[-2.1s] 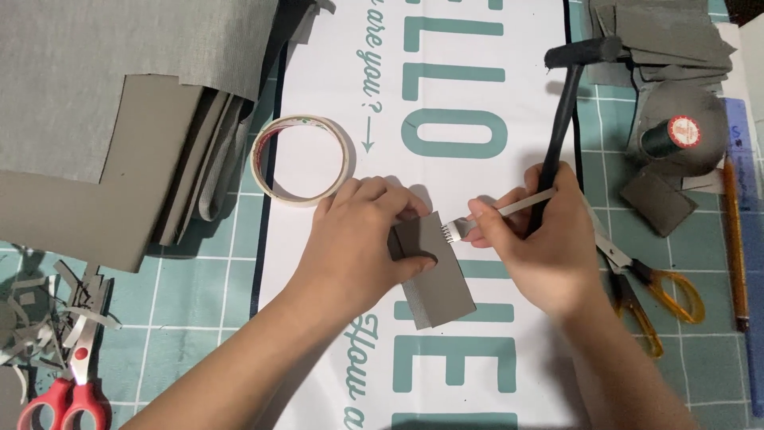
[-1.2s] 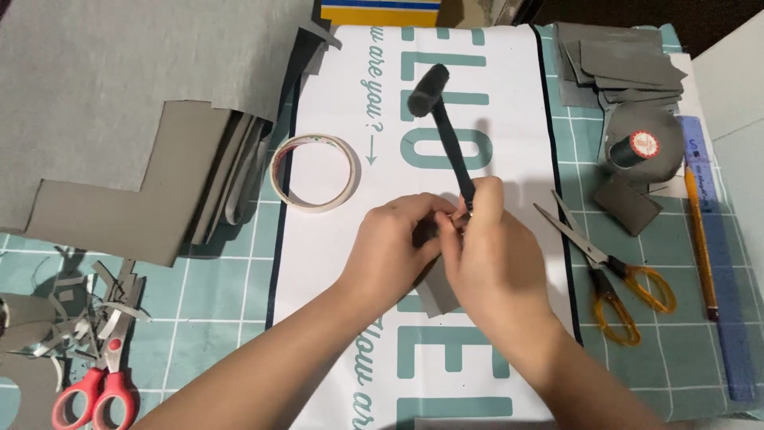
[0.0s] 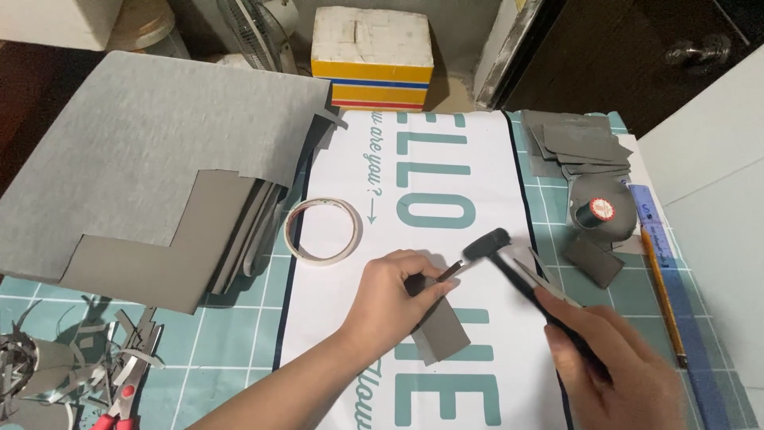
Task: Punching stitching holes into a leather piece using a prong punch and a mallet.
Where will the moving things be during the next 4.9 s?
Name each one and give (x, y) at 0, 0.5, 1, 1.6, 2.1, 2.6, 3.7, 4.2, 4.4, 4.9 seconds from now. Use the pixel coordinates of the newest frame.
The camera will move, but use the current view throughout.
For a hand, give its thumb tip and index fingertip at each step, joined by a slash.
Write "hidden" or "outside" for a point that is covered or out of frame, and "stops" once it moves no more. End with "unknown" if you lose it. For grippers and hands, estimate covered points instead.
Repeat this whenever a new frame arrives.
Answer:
black hammer: (525, 287) (516, 296) (511, 301) (524, 296) (667, 280) (664, 284) hidden (542, 283) (520, 286) (626, 281)
right hand: (554, 334)/(543, 297) (544, 343)/(533, 311) (541, 350)/(530, 318) (605, 333)/(590, 318) (643, 344)/(638, 359) (621, 351)/(611, 323) unknown

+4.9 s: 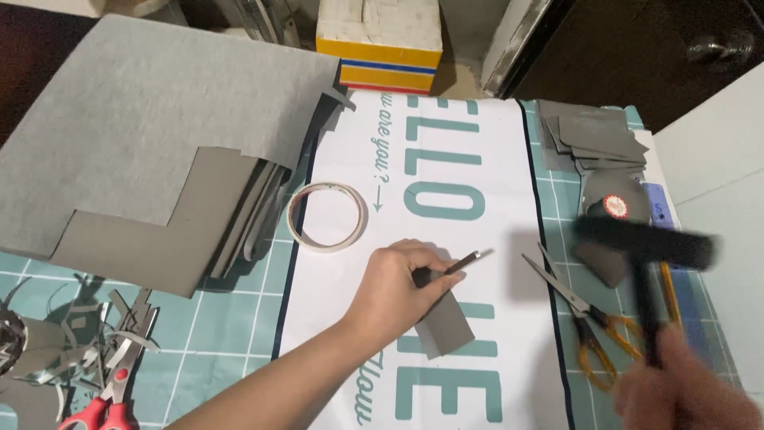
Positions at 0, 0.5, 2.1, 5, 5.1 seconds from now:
black hammer: (645, 287) (533, 292) (507, 315) (581, 282) (537, 286)
right hand: (671, 329)/(646, 390) (562, 336)/(551, 314) (558, 381)/(542, 339) (587, 350)/(574, 313) (550, 340)/(547, 315)

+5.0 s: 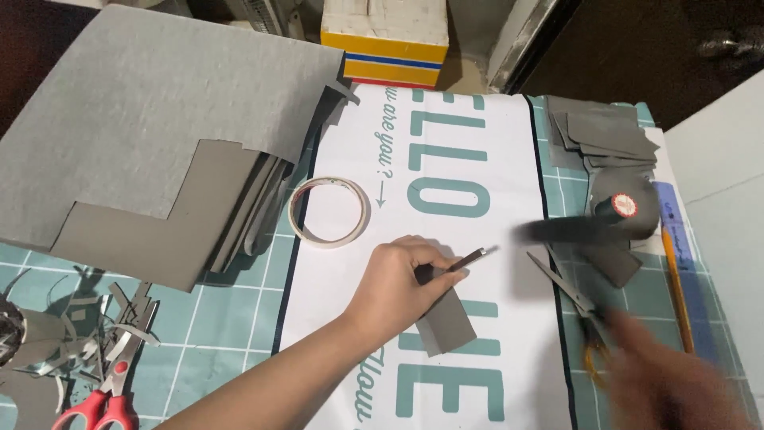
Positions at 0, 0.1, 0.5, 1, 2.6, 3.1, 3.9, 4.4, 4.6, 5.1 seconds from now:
black hammer: (591, 277) (545, 280) (553, 282) (531, 281) (539, 289) (556, 199) (580, 215) (577, 210) (574, 207) (566, 205)
metal prong punch: (462, 263) (462, 257) (462, 258) (456, 258) (460, 261) (469, 259) (485, 260) (488, 261) (488, 262) (492, 266)
left hand: (461, 274)/(458, 268) (459, 270)/(455, 266) (462, 272)/(458, 264) (461, 272)/(456, 266) (461, 275)/(458, 268) (450, 282)/(458, 261) (431, 274)/(425, 264) (390, 202)/(390, 201) (263, 133)/(259, 146) (245, 221)/(259, 202)
right hand: (596, 346)/(583, 308) (557, 334)/(555, 310) (570, 331)/(563, 311) (564, 335)/(554, 309) (574, 334)/(571, 310) (464, 277)/(501, 240) (480, 248)/(527, 270) (483, 246)/(531, 268) (483, 250)/(532, 271) (487, 252)/(529, 267)

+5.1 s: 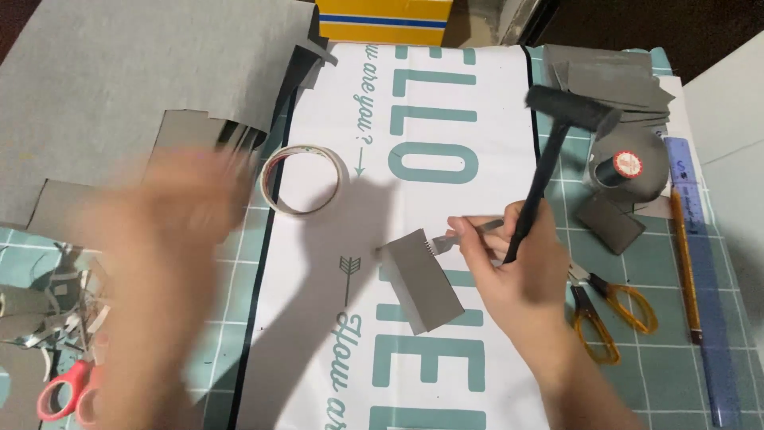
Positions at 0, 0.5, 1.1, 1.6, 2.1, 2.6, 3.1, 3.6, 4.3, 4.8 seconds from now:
black hammer: (546, 165) (535, 158) (542, 169) (516, 164) (511, 164) (505, 166) (511, 169) (513, 173) (498, 174) (472, 180)
metal prong punch: (467, 234) (465, 224) (481, 221) (470, 231) (471, 231) (471, 232) (475, 236) (475, 238) (474, 240) (461, 242)
left hand: (183, 191)/(210, 172) (418, 254)/(401, 235) (414, 259)/(413, 225) (414, 258)/(415, 243) (413, 258)/(415, 241) (413, 258)/(414, 242) (413, 257)/(415, 241) (413, 256)/(414, 241) (414, 256)/(417, 241) (419, 216)/(422, 183)
right hand: (461, 220)/(505, 234) (447, 230)/(492, 227) (466, 231)/(509, 219) (454, 234)/(496, 231) (448, 239)/(493, 232) (449, 237)/(491, 237) (456, 240)/(490, 240) (455, 244)/(490, 246) (449, 247)/(484, 248) (438, 249)/(467, 260)

